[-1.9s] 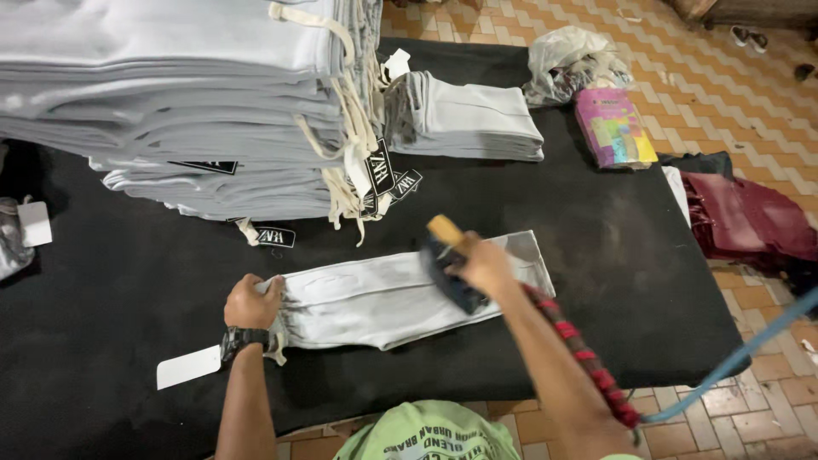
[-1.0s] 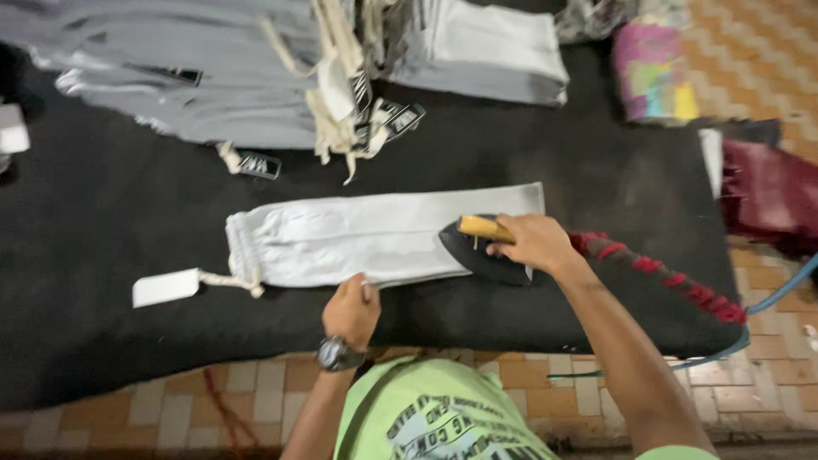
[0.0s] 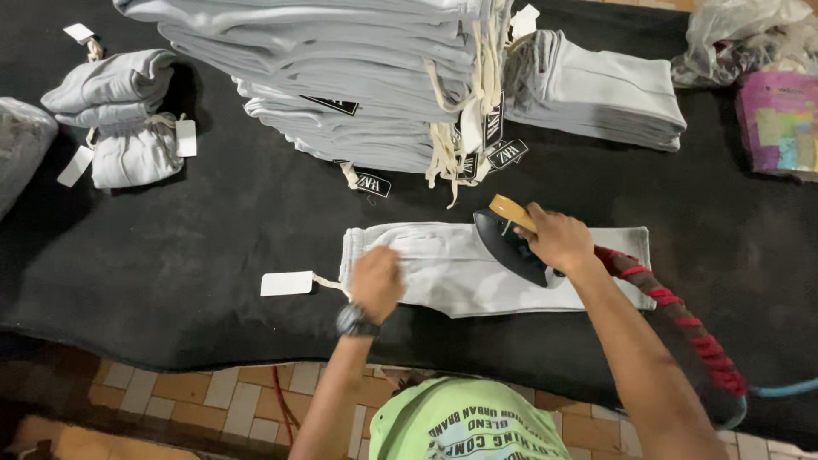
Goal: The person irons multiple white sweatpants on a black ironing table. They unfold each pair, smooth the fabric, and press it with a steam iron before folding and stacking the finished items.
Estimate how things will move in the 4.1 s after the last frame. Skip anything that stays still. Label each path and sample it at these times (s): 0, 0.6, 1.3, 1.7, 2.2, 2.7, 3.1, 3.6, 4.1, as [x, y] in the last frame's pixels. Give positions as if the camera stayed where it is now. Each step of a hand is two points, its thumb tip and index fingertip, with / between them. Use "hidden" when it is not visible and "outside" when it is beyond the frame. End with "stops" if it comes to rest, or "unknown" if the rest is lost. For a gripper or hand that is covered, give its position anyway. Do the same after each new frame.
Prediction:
black steam iron with wooden handle: [514, 243] [511, 244] [412, 253] [443, 287] [704, 285] [789, 269] stops
white drawstring sweatpants: [486, 271] [488, 277] [497, 270] [489, 266] [486, 271] [493, 270] [490, 225] [489, 264] [492, 268]
left hand: [396, 265]/[398, 259] [422, 250]/[413, 243] [355, 237]/[347, 242] [347, 244]/[332, 234] [366, 239]/[359, 219] [373, 264]/[381, 249] [342, 267]/[344, 264] [447, 309]/[442, 299] [452, 309]/[450, 307]
right hand: [518, 229]/[533, 218] [520, 233]/[533, 227] [421, 261]/[423, 244] [432, 314]/[439, 281] [692, 280]/[729, 265] [604, 243]/[593, 207] [672, 266]/[651, 248] [625, 272]/[635, 266] [607, 300]/[637, 238]

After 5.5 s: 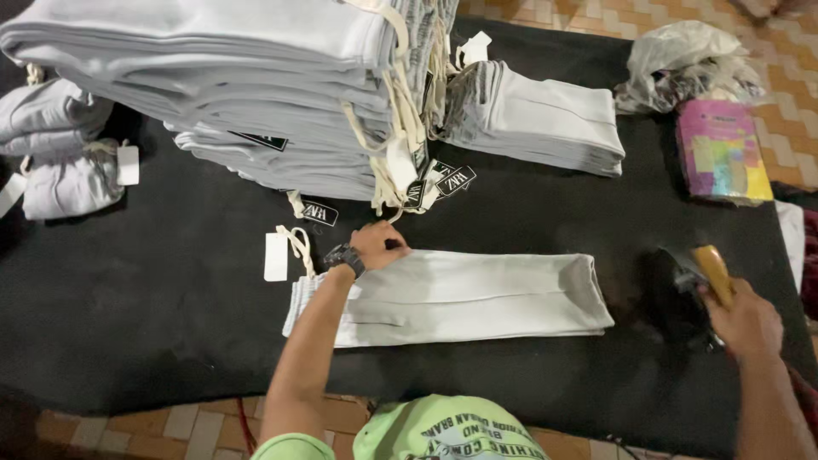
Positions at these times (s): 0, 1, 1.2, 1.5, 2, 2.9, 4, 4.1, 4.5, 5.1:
black steam iron with wooden handle: [684, 296] [491, 277] [617, 290] [582, 298] [434, 301] [587, 286] [671, 296] stops
white drawstring sweatpants: [447, 296] [429, 299] [431, 297] [426, 294] [432, 286] [422, 298] [394, 291] [385, 287] [374, 292] [372, 295]
left hand: [411, 251]/[406, 248] [322, 276]/[304, 251] [306, 325]/[282, 317] [324, 326]/[306, 316] [301, 315]/[296, 313] [290, 319]/[253, 315] [444, 267]/[436, 269] [366, 277]/[373, 266] [344, 310]/[336, 304] [295, 300]/[275, 313]
right hand: [699, 286]/[731, 279] [510, 271]/[513, 257] [629, 276]/[653, 269] [597, 289]/[613, 278] [444, 298]/[456, 282] [585, 282]/[611, 267] [450, 321]/[484, 304] [452, 324]/[469, 294] [411, 309]/[430, 268] [438, 321]/[436, 308]

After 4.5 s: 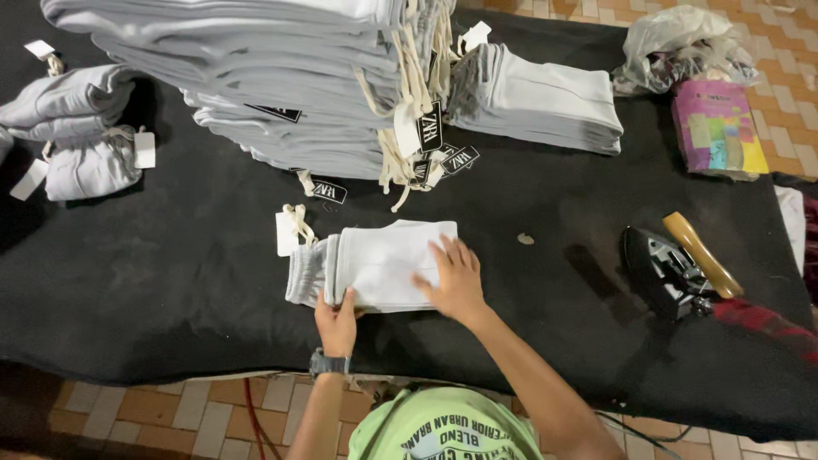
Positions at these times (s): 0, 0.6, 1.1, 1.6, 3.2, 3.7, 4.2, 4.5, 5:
white drawstring sweatpants: [381, 266] [377, 272] [580, 142] [558, 86] hidden hidden [542, 81] stops
white drawstring sweatpants: [92, 169] [92, 169] [92, 169] [92, 169] [86, 154] [272, 237] [342, 222] [535, 219] [423, 259]
left hand: [352, 284]/[345, 279] [304, 278]/[285, 292] [491, 139]/[471, 126] [495, 72]/[463, 62] [84, 174]/[67, 151] [238, 233]/[219, 215] [339, 239]/[320, 181] [512, 223]/[520, 165] [285, 197]/[294, 173]
right hand: [417, 283]/[435, 245] [443, 295]/[441, 283] [673, 177]/[671, 169] [613, 121]/[626, 117] unknown

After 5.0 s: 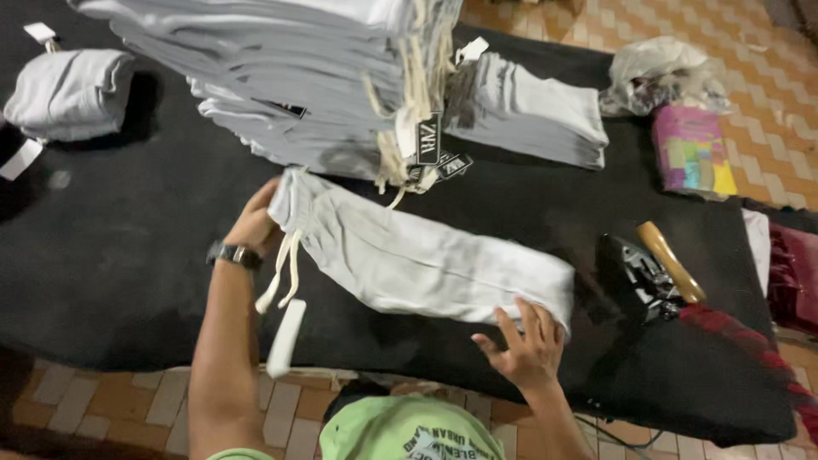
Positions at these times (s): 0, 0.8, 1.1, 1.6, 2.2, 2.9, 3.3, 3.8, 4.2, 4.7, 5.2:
black steam iron with wooden handle: [647, 273] [647, 273] [647, 273] [647, 273] [647, 273] [647, 273] [647, 273] [647, 273] [647, 273] [647, 273] [637, 298]
white drawstring sweatpants: [422, 262] [391, 264] [385, 257] [357, 250] [367, 250] [399, 256] [403, 264] [466, 265] [480, 254] [496, 244] [464, 268]
left hand: [293, 194]/[302, 171] [307, 240]/[287, 228] [318, 248]/[304, 239] [282, 254]/[270, 233] [357, 304]/[343, 302] [362, 302]/[357, 295] [373, 313]/[375, 301] [445, 319]/[431, 309] [510, 309]/[511, 272] [539, 320]/[545, 276] [461, 253]/[463, 237]
right hand: [492, 332]/[508, 313] [519, 319]/[539, 317] [518, 316]/[537, 320] [510, 320]/[529, 336] [518, 305]/[532, 313] [528, 294]/[555, 299] [507, 302]/[529, 298] [562, 304]/[573, 296] [532, 301]/[551, 277] [551, 310]/[569, 271] [650, 285]/[667, 289]

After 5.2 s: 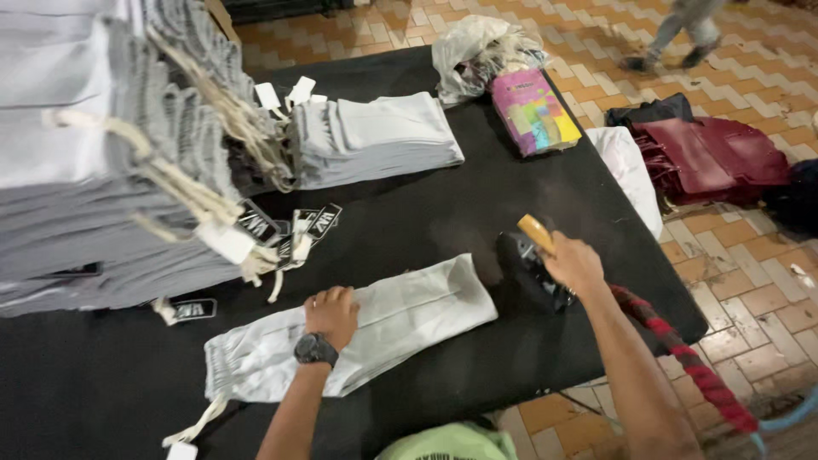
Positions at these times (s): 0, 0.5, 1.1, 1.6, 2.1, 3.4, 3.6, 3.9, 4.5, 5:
black steam iron with wooden handle: [537, 264] [456, 312] [368, 306] [448, 304] [373, 355] [291, 378] [378, 326] [515, 276] [528, 243] [528, 243]
white drawstring sweatpants: [355, 332] [346, 333] [339, 341] [339, 334] [344, 337] [356, 322] [337, 341] [351, 338] [333, 351] [336, 339]
left hand: [364, 300]/[360, 284] [356, 286]/[353, 286] [320, 307]/[313, 301] [351, 386]/[345, 386] [245, 345]/[221, 332] [208, 394]/[179, 383] [211, 392]/[178, 383] [218, 381]/[189, 354] [176, 392]/[176, 378] [223, 446]/[225, 423]
right hand: [541, 249]/[556, 246] [462, 299]/[466, 284] [370, 294]/[380, 278] [458, 299]/[459, 282] [382, 347]/[370, 337] [298, 405]/[288, 361] [382, 352]/[389, 312] [503, 279]/[524, 254] [447, 281]/[433, 268] [479, 310]/[463, 300]

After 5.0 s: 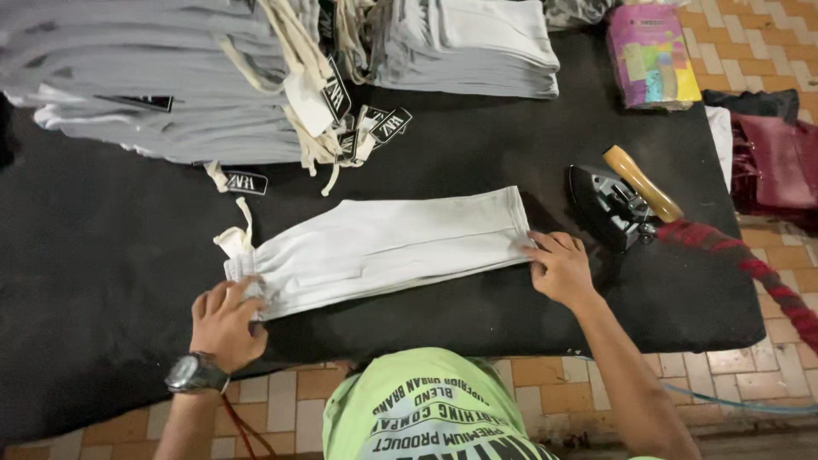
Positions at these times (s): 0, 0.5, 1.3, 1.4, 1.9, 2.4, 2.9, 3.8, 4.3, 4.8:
black steam iron with wooden handle: [613, 202] [613, 202] [613, 202] [613, 202] [604, 206] [441, 228] [364, 221] [399, 256] [312, 273] [566, 224]
white drawstring sweatpants: [383, 249] [384, 247] [379, 256] [377, 256] [387, 248] [375, 247] [371, 258] [363, 249] [375, 250] [375, 250]
left hand: [259, 319]/[263, 299] [370, 290]/[371, 281] [444, 279]/[439, 236] [463, 278]/[458, 233] [376, 202]/[370, 203] [365, 195]/[359, 187] [261, 242]/[242, 230] [242, 293]/[235, 290] [213, 305]/[187, 296] [245, 318]/[214, 309]
right hand: [533, 260]/[520, 245] [514, 212]/[513, 200] [498, 273]/[519, 205] [499, 274]/[517, 207] [621, 196]/[647, 186] [467, 213]/[466, 195] [369, 222]/[389, 194] [408, 250]/[421, 232] [310, 273]/[318, 244] [568, 212]/[595, 202]

